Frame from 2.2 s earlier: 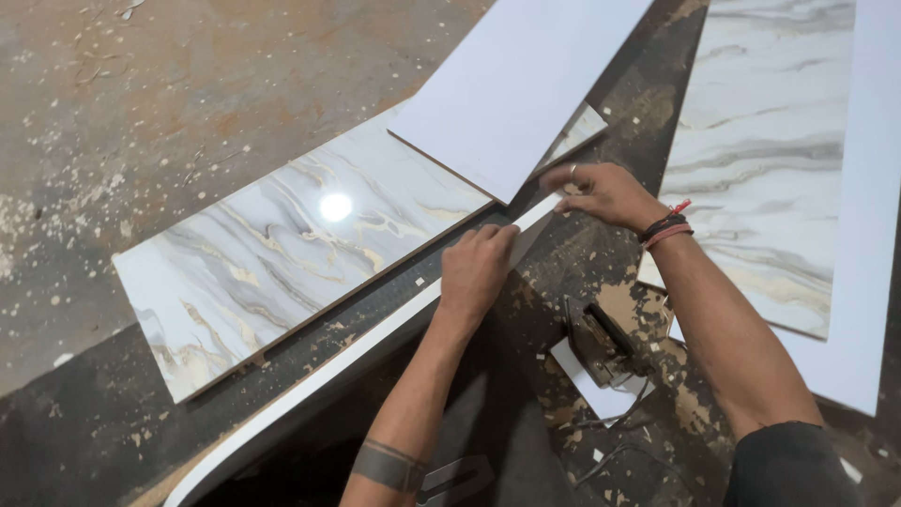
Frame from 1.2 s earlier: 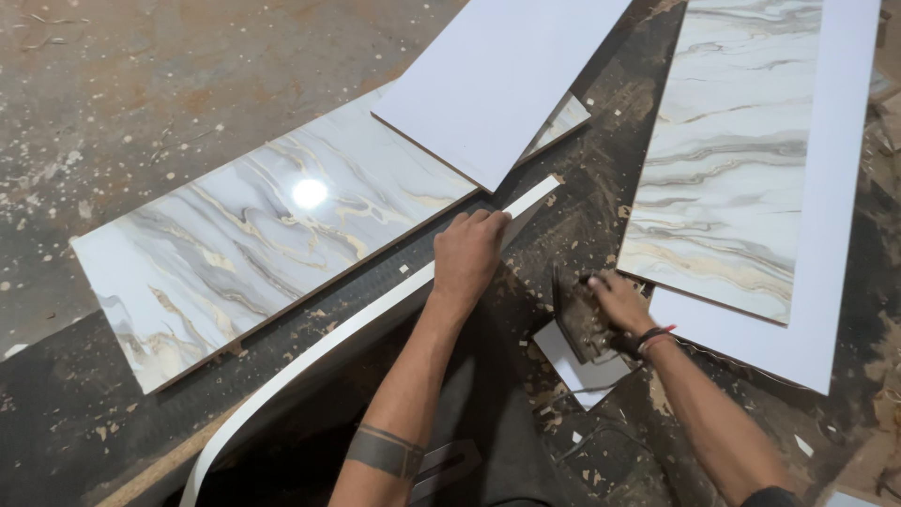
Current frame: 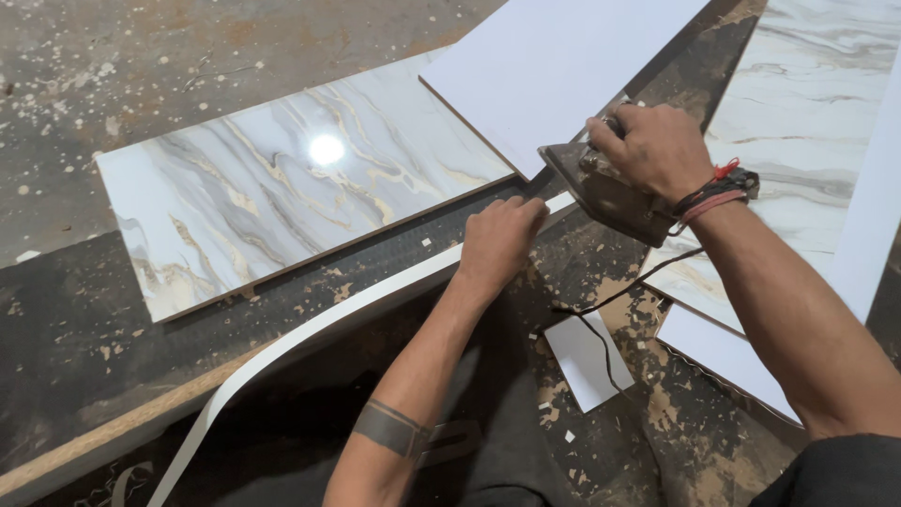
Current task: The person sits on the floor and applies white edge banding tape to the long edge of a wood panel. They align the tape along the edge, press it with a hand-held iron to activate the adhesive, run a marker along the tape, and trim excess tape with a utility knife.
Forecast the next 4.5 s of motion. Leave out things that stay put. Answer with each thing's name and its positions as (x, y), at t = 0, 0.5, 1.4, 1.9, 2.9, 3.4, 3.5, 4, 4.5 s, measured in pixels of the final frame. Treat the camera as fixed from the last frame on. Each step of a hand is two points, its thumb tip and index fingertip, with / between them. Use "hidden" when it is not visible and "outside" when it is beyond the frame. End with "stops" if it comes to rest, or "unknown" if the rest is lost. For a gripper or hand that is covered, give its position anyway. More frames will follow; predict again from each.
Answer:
dark electric clothes iron: (615, 189) (525, 225) (337, 313) (253, 360) (202, 384) (205, 374) (194, 370) (431, 264) (624, 172)
white edge banding tape: (387, 287) (346, 310) (299, 324) (219, 364) (167, 386) (181, 380) (168, 388) (210, 371) (251, 355)
long laminated wood panel: (373, 310) (283, 357) (222, 386) (193, 400) (171, 407) (178, 401) (166, 409) (197, 395) (237, 376)
left hand: (539, 218)/(537, 216) (462, 264)/(460, 259) (289, 335)/(267, 325) (188, 389)/(175, 368) (148, 407)/(140, 406) (149, 415)/(141, 409) (144, 416)/(134, 409) (136, 424)/(125, 416) (136, 432)/(127, 417)
right hand: (590, 121)/(614, 138) (488, 161)/(523, 167) (289, 262)/(341, 249) (198, 306)/(256, 288) (157, 330)/(201, 304) (139, 351)/(172, 335) (125, 354)/(158, 327) (404, 204)/(412, 200) (620, 98)/(642, 103)

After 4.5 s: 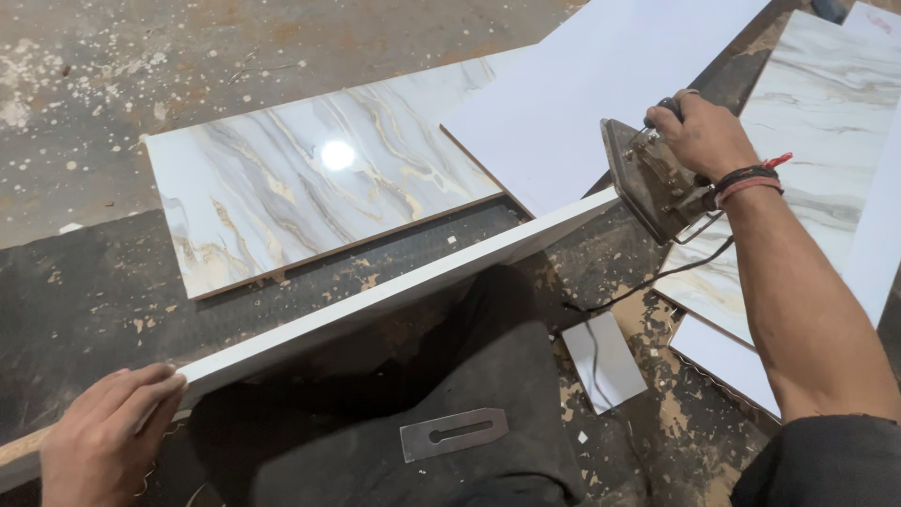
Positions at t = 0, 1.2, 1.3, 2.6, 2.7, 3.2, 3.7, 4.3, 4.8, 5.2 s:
dark electric clothes iron: (656, 179) (284, 338) (268, 344) (596, 210) (533, 231) (289, 336) (507, 239) (676, 261) (671, 462) (617, 352)
white edge banding tape: (289, 332) (227, 355) (216, 358) (271, 344) (266, 345) (232, 358) (260, 347) (301, 321) (284, 332) (290, 331)
long laminated wood panel: (275, 351) (228, 374) (222, 377) (260, 362) (257, 364) (238, 376) (252, 365) (297, 338) (277, 350) (285, 348)
left hand: (179, 395)/(172, 380) (195, 383)/(185, 380) (194, 382)/(184, 378) (189, 399)/(178, 390) (191, 397)/(179, 388) (199, 387)/(188, 385) (191, 393)/(181, 385) (187, 382)/(180, 372) (167, 397)/(161, 388) (155, 408)/(149, 399)
right hand: (652, 112)/(671, 118) (220, 317)/(253, 287) (200, 324)/(240, 295) (572, 149)/(589, 151) (506, 180)/(525, 172) (217, 315)/(257, 283) (483, 189)/(503, 177) (705, 213)/(706, 226) (673, 405)/(676, 409) (614, 309)/(624, 316)

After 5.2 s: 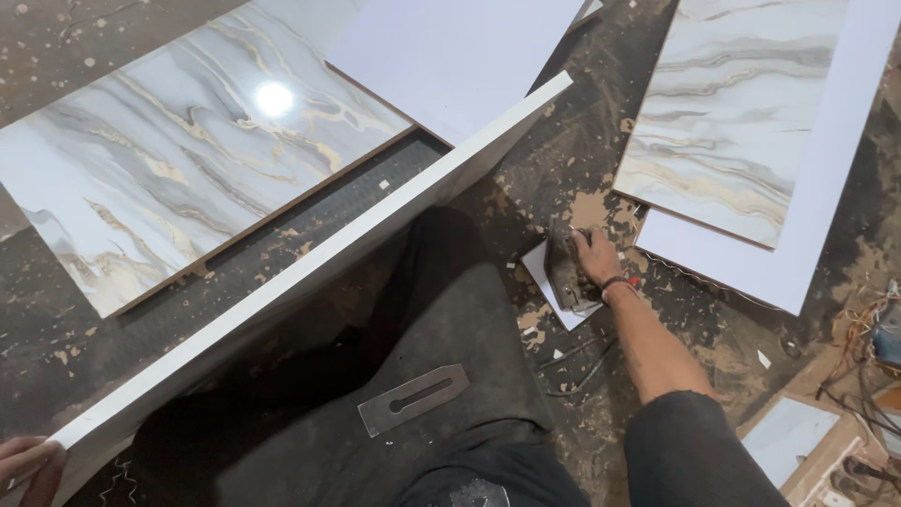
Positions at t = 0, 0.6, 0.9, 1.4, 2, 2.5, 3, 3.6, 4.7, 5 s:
white edge banding tape: (225, 323) (205, 340) (198, 360) (181, 357) (199, 345) (257, 311) (229, 329) (234, 321) stops
long laminated wood panel: (225, 341) (192, 359) (167, 385) (147, 390) (208, 357) (191, 368) (183, 371) (191, 360) stops
left hand: (94, 440)/(83, 433) (90, 441)/(75, 434) (78, 458)/(67, 446) (71, 445)/(52, 442) (454, 120)/(397, 88) (207, 286)/(167, 245) (184, 290)/(155, 257) (192, 295)/(179, 268) (199, 296)/(190, 281) (200, 296)/(190, 282)
right hand: (566, 223)/(579, 227) (492, 58)/(508, 98) (336, 199)/(329, 203) (347, 202)/(321, 190) (474, 77)/(481, 88) (330, 200)/(318, 195) (466, 68)/(468, 64) (559, 41)/(554, 72) (576, 64)/(572, 69) (566, 65)/(564, 65)

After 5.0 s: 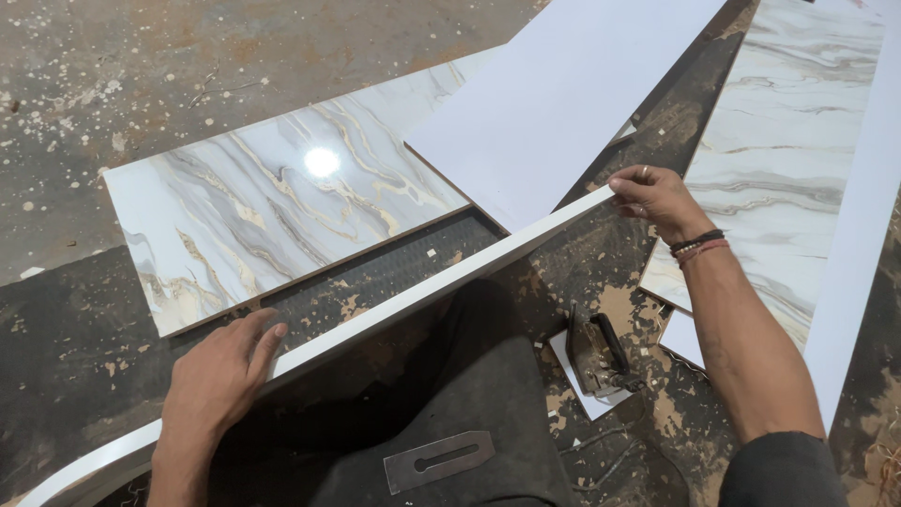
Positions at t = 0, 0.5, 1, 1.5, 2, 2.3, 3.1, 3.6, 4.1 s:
flat slotted metal blade: (438, 461) (438, 461) (438, 461) (438, 461) (437, 469) (377, 451) (263, 313) (276, 301) (289, 289)
white edge banding tape: (293, 359) (290, 363) (296, 357) (286, 351) (252, 379) (252, 379) (312, 349) (315, 343) (276, 369)
long laminated wood panel: (260, 389) (259, 390) (256, 388) (243, 389) (260, 388) (260, 388) (263, 385) (265, 378) (277, 380)
left hand: (277, 327)/(265, 315) (276, 331)/(267, 316) (281, 328)/(272, 315) (264, 319)/(244, 294) (415, 497)/(397, 466) (397, 452)/(396, 440) (312, 327)/(339, 308) (309, 327)/(337, 303) (331, 305)/(352, 310)
right hand: (610, 178)/(607, 178) (613, 168)/(609, 167) (505, 185)/(514, 177) (463, 221)/(463, 193) (574, 154)/(565, 159) (575, 152)/(565, 162) (573, 154)/(560, 169) (621, 144)/(570, 163) (606, 160)/(562, 178)

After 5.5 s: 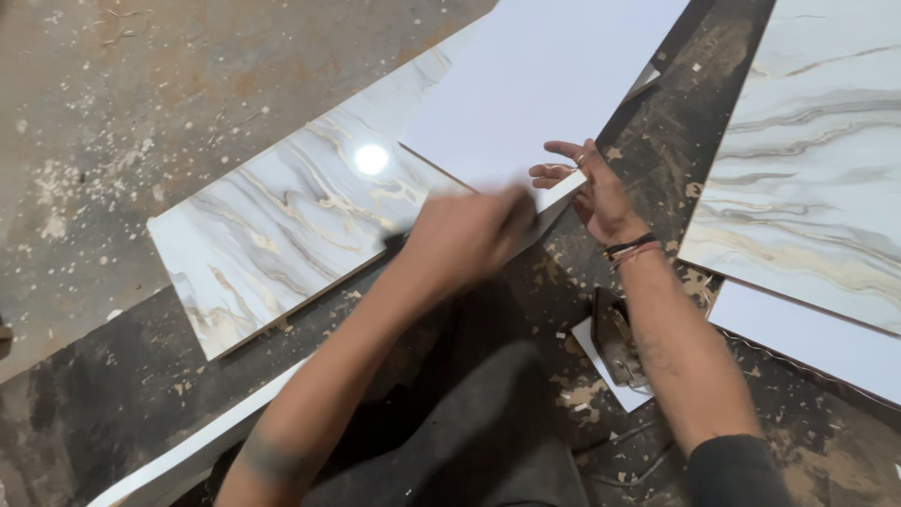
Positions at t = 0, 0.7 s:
flat slotted metal blade: (450, 230) outside
white edge banding tape: (282, 382) (272, 397)
left hand: (522, 222)/(513, 214) outside/(442, 457)
right hand: (588, 137)/(547, 141) (525, 166)/(543, 178)

